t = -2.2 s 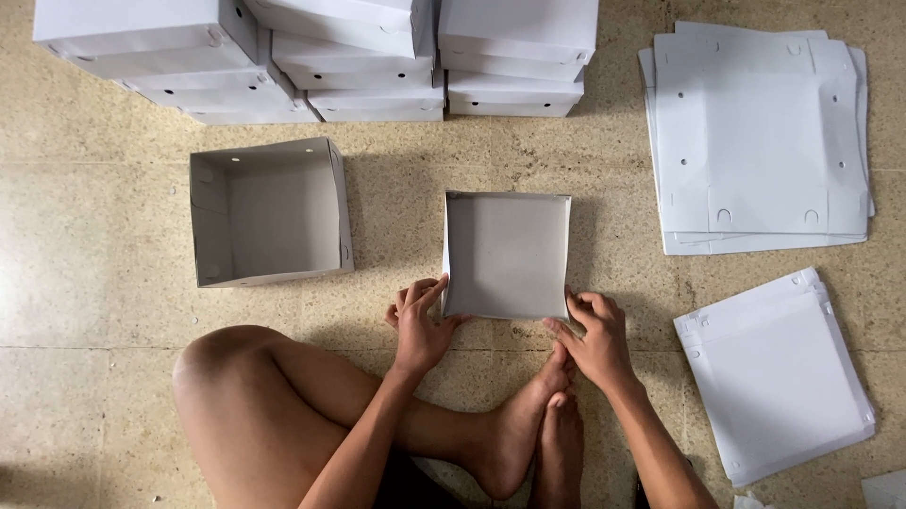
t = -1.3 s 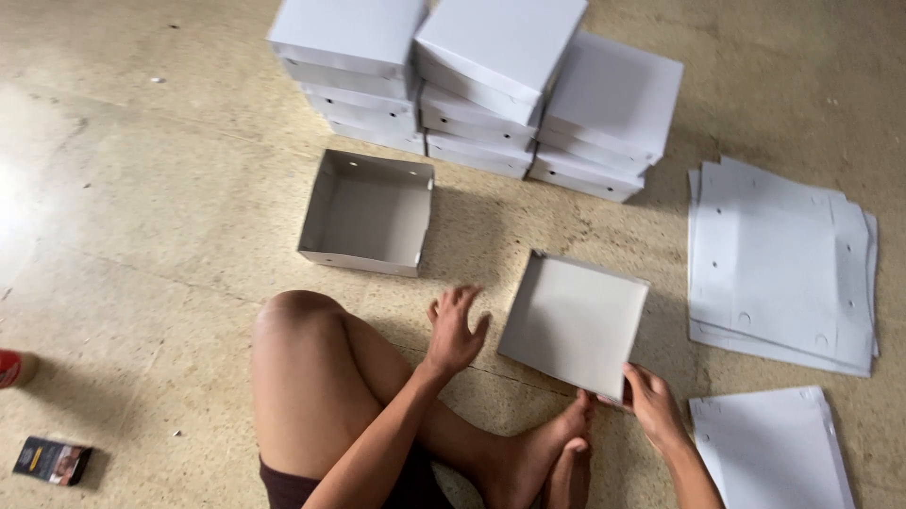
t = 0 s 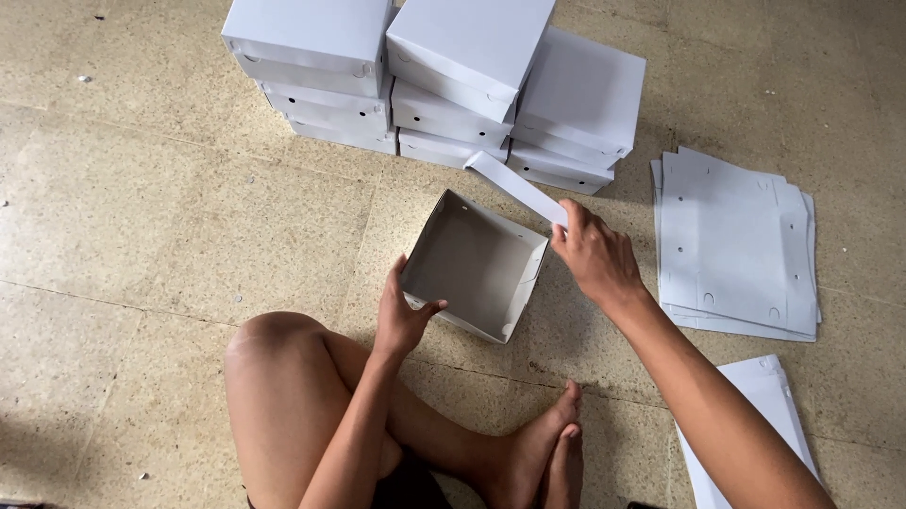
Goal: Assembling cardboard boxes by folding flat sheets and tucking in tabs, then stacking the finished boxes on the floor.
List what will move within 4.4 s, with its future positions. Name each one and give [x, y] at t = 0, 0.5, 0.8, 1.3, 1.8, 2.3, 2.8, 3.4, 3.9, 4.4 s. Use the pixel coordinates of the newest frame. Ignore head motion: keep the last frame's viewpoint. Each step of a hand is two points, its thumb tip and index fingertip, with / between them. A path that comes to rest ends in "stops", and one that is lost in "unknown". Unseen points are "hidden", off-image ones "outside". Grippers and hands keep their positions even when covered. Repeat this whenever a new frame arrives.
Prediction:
shallow white cardboard box lid: [518, 189] [491, 242] [507, 257] [506, 250] [455, 225] [461, 219] [461, 227] [417, 276] [432, 280] [439, 232]
white cardboard box base with holes: [476, 264] [485, 309] [485, 319] [510, 315] [495, 234] [497, 227] [497, 238] [462, 285] [472, 287] [472, 241]
left hand: [451, 305]/[401, 255] [462, 300]/[403, 254] [449, 298]/[423, 251] [464, 305]/[447, 269] [476, 301]/[449, 245] [463, 288]/[452, 247] [451, 296]/[435, 241] [424, 285]/[397, 232] [417, 282]/[421, 247] [416, 276]/[418, 228]
right hand: [562, 229]/[568, 206] [512, 301]/[511, 285] [506, 340]/[511, 309] [522, 326]/[566, 277] [482, 305]/[488, 270] [481, 301]/[482, 273] [513, 267]/[538, 233] [460, 313]/[488, 229] [454, 296]/[468, 259] [480, 281]/[499, 229]

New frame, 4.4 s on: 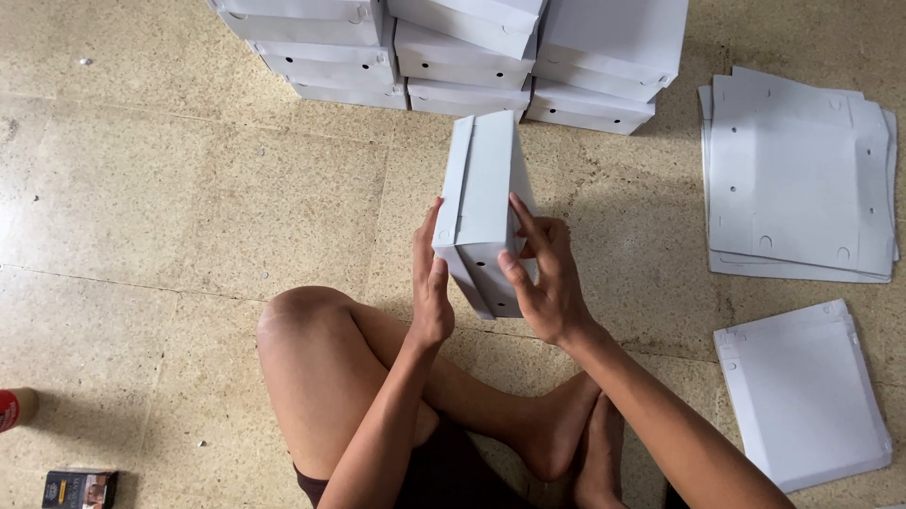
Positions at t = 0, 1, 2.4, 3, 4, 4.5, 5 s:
shallow white cardboard box lid: [454, 205] [663, 111] [610, 1] stops
white cardboard box base with holes: [491, 212] hidden [604, 62] stops
die-cut cardboard box sheet with tabs: [800, 174] [800, 174] [859, 146] outside outside outside [662, 301]
left hand: [435, 257]/[432, 203] [482, 259]/[460, 231] [492, 310]/[485, 274] [485, 320]/[486, 273] [491, 315]/[491, 270] [509, 322]/[493, 272] [525, 388]/[546, 335]
right hand: [504, 257]/[520, 198] [749, 104]/[736, 113] [716, 204]/[743, 197] [768, 200]/[777, 209] [893, 216]/[901, 221] outside [742, 335]/[732, 331]

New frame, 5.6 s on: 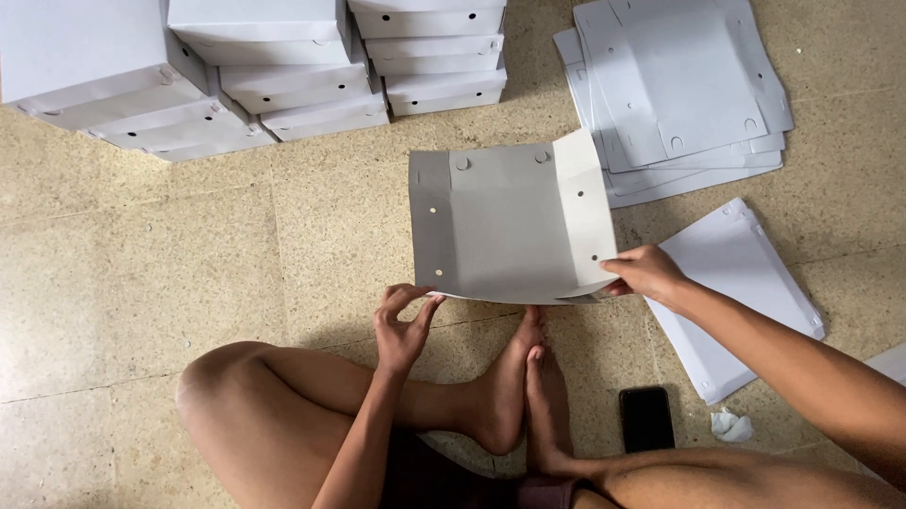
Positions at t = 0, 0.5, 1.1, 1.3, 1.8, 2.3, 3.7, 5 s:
die-cut cardboard box sheet with tabs: [510, 222] [507, 225] [498, 218] [500, 221] [438, 269] [422, 281] [425, 268] [416, 266]
left hand: [443, 299]/[433, 291] [454, 296]/[446, 286] [471, 319]/[475, 282] [477, 312]/[470, 289] [498, 333]/[499, 315] [513, 336]/[497, 310] [490, 317]/[491, 302] [491, 323]/[482, 299]
right hand: [609, 266]/[611, 264] [607, 272]/[602, 271] [583, 307]/[583, 241] [563, 288]/[573, 243] [520, 243]/[505, 222] [491, 304]/[498, 280] [506, 307]/[505, 300] [501, 325]/[492, 307]

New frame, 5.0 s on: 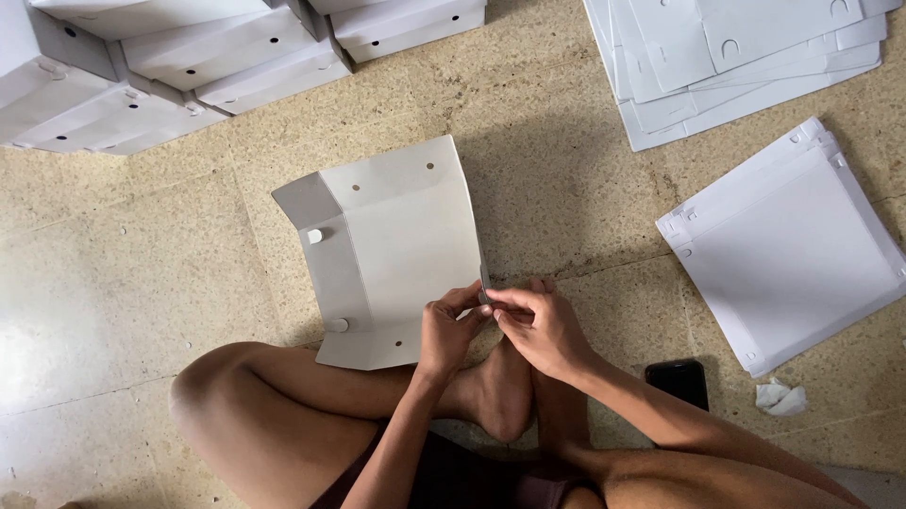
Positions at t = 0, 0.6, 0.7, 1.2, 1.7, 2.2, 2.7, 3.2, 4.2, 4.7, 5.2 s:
die-cut cardboard box sheet with tabs: [396, 254] [402, 275] [402, 274] [407, 291] [408, 290] [407, 286] [406, 288] [402, 290] [404, 282] [393, 250] [422, 257]
left hand: [489, 310]/[479, 281] [502, 188]/[474, 180] [499, 184]/[483, 170] [486, 260]/[482, 235] [479, 246]/[485, 235] [479, 242]/[484, 235] [480, 244]/[480, 232] [477, 251]/[476, 246] [482, 233]/[476, 213] [494, 279]/[505, 248] [375, 269]/[334, 233]
right hand: [497, 317]/[487, 294] [495, 283]/[499, 242] [492, 286]/[499, 247] [498, 244]/[497, 241] [498, 241]/[499, 244] [495, 242]/[495, 244] [490, 242]/[493, 243] [481, 239]/[487, 242] [494, 241]/[499, 217] [520, 227]/[515, 209] [498, 223]/[488, 191]

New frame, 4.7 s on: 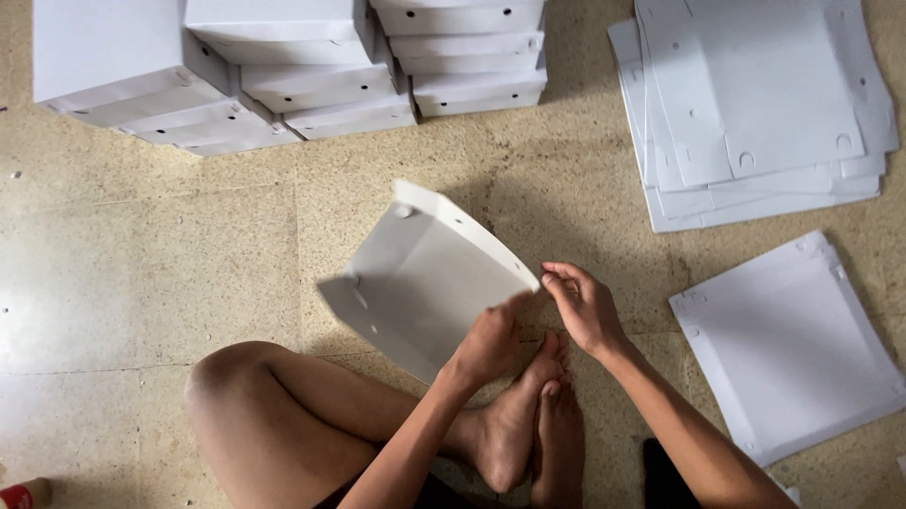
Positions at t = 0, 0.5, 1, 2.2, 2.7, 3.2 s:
die-cut cardboard box sheet with tabs: [429, 283] [450, 295] [436, 303] [456, 304] [565, 190] [609, 161]
left hand: [516, 326]/[530, 300] [412, 296]/[385, 257] [360, 252]/[385, 249] [388, 246]/[385, 220] [557, 396]/[553, 459] [401, 319]/[399, 277]
right hand: [547, 282]/[544, 266] [526, 276]/[520, 247] [495, 264]/[502, 235] [519, 244]/[504, 229] [659, 187]/[641, 203] [722, 171]/[703, 186]

